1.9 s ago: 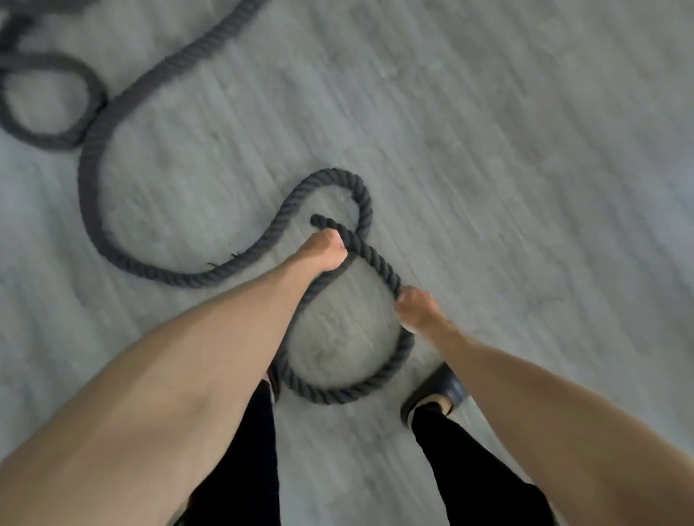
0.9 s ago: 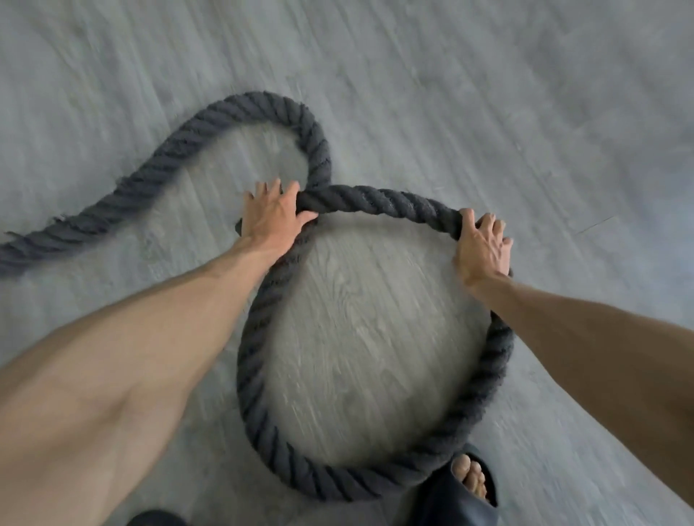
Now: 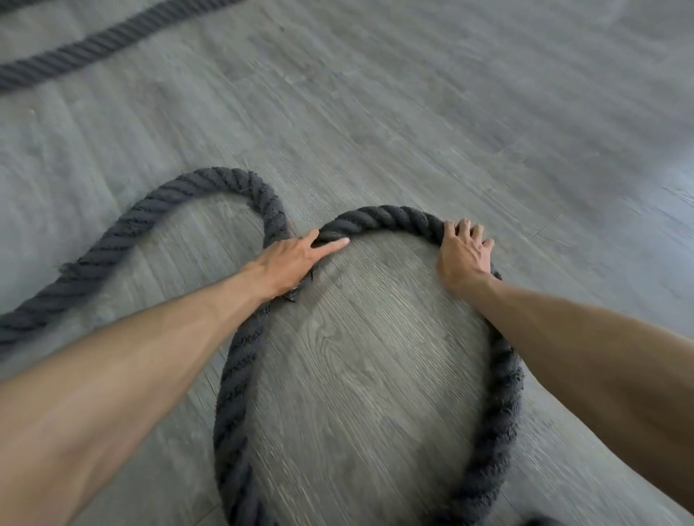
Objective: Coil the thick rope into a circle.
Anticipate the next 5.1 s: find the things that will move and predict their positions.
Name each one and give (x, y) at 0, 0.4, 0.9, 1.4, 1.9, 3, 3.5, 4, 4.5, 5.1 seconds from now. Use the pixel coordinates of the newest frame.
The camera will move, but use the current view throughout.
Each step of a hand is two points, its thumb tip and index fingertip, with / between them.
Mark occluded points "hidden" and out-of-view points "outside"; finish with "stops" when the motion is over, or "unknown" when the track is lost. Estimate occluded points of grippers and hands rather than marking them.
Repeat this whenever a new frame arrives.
thick dark gray rope: (382, 219) (384, 223) (354, 226) (364, 285) (365, 264) (398, 298) (400, 301) (407, 330) (406, 336) (378, 322)
left hand: (287, 256)/(341, 239) (310, 290)/(328, 254) (378, 261)/(349, 260) (356, 241)/(353, 278) (360, 230)/(351, 273) (368, 260)/(329, 242) (371, 258)/(332, 249) (385, 296)/(368, 226) (384, 291)/(344, 261) (348, 270)/(302, 246)
right hand: (452, 258)/(450, 232) (438, 249)/(438, 237) (405, 258)/(405, 242) (372, 271)/(417, 230) (372, 277)/(395, 232) (404, 272)/(449, 214) (407, 274)/(454, 239) (421, 296)/(434, 250) (420, 302)/(454, 251) (395, 291)/(443, 239)

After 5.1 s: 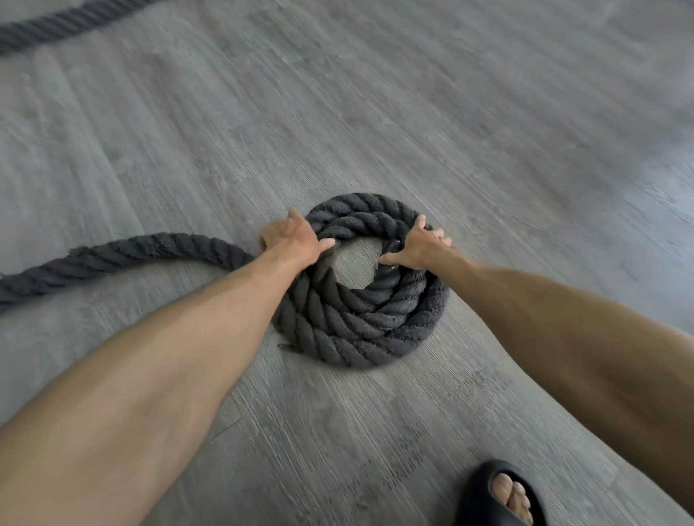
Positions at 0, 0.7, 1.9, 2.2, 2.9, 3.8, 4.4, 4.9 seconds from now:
thick dark gray rope: (360, 291) (352, 320) (331, 327) (314, 328) (327, 341) (324, 338) (281, 335) (263, 336)
left hand: (334, 240)/(292, 216) (312, 258)/(275, 227) (307, 284)/(244, 243) (284, 291)/(217, 249) (301, 277)/(242, 236) (305, 284)/(278, 218) (247, 282)/(172, 260) (240, 280)/(182, 245)
right hand: (378, 262)/(425, 216) (353, 290)/(392, 225) (341, 289)/(381, 225) (330, 287)/(358, 225) (326, 288)/(351, 218) (333, 283)/(325, 219) (305, 274)/(366, 240) (285, 302)/(342, 246)

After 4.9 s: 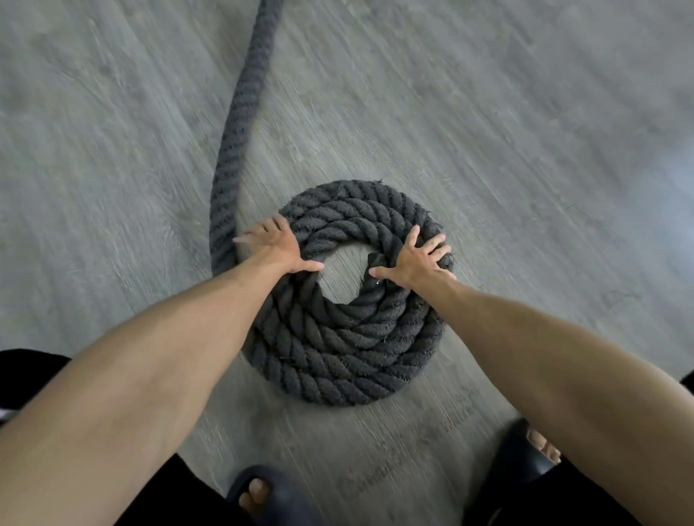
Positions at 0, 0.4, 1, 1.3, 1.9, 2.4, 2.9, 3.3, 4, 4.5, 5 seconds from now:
thick dark gray rope: (347, 306) (343, 291) (338, 259) (339, 263) (369, 245) (384, 207) (382, 197) (412, 170) (443, 120) (437, 113) (416, 76)
left hand: (329, 257)/(273, 220) (289, 210)/(273, 192) (327, 200)/(307, 140) (325, 200)/(298, 143) (338, 196)/(286, 158) (369, 149)/(346, 97) (382, 143)/(367, 85) (401, 125)/(363, 76) (416, 90)/(363, 73) (456, 66)/(457, 18) (427, 36)/outside
right hand: (367, 279)/(416, 229) (366, 255)/(402, 201) (355, 215)/(368, 157) (355, 223)/(402, 184) (378, 211)/(426, 169) (406, 177)/(423, 124) (414, 175)/(473, 163) (435, 143)/(481, 115) (452, 83)/(468, 39) (466, 98)/(523, 98) (447, 55)/(491, 38)

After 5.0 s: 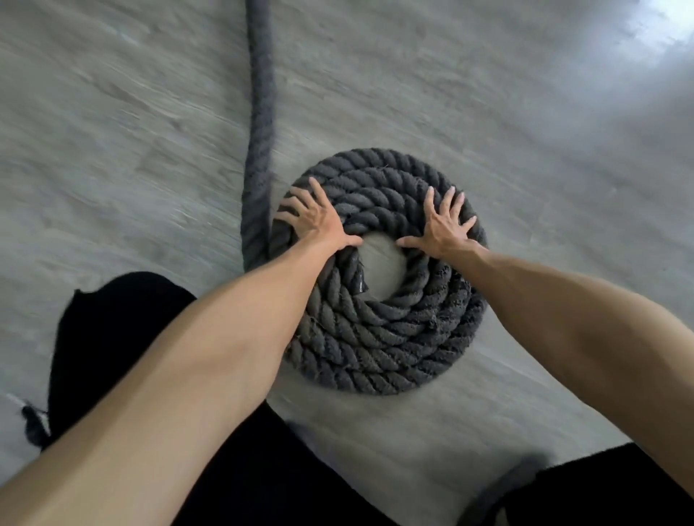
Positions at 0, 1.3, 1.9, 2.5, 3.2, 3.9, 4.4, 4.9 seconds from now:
thick dark gray rope: (374, 287) (382, 159) (378, 118) (367, 113) (378, 56) (384, 18) (374, 17) outside
left hand: (363, 240)/(304, 183) (352, 131)/(281, 105) (350, 98)/(285, 90) (356, 53)/(338, 14) (339, 4)/outside outside outside outside
right hand: (393, 244)/(427, 191) (390, 127)/(401, 69) (383, 83)/(378, 23) (417, 84)/(441, 74) (407, 1)/outside outside outside outside

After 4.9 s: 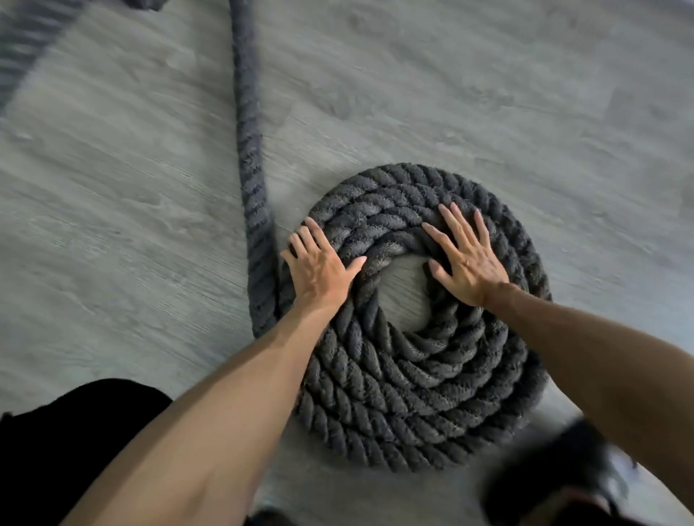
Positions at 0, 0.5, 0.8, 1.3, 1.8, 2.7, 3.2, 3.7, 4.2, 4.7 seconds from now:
thick dark gray rope: (412, 331) (431, 261) (435, 251) (446, 198) (416, 134) (404, 71) (409, 3) outside outside outside
left hand: (362, 258)/(303, 220) (351, 222)/(286, 209) (365, 192)/(317, 161) (375, 181)/(331, 136) (360, 139)/(303, 116) (354, 73)/(306, 32) (333, 33)/(280, 17) (344, 12)/outside outside outside
right hand: (430, 260)/(429, 221) (412, 195)/(396, 164) (426, 188)/(450, 148) (423, 177)/(446, 133) (400, 114)/(403, 69) (411, 89)/(431, 36) (411, 20)/outside (407, 41)/(434, 2) outside outside

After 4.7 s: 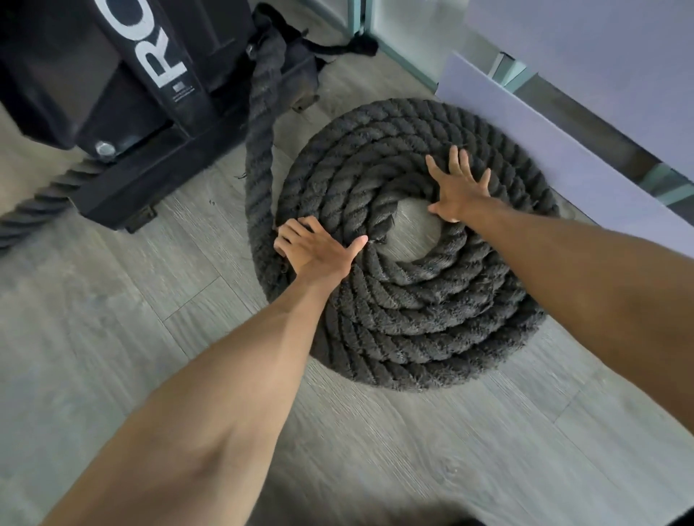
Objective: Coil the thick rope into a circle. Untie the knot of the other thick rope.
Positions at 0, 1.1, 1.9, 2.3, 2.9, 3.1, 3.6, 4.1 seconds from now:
thick dark gray rope: (414, 258) (359, 277) stops
thick dark gray knotted rope: (43, 206) (43, 206) (43, 206) outside outside outside outside outside

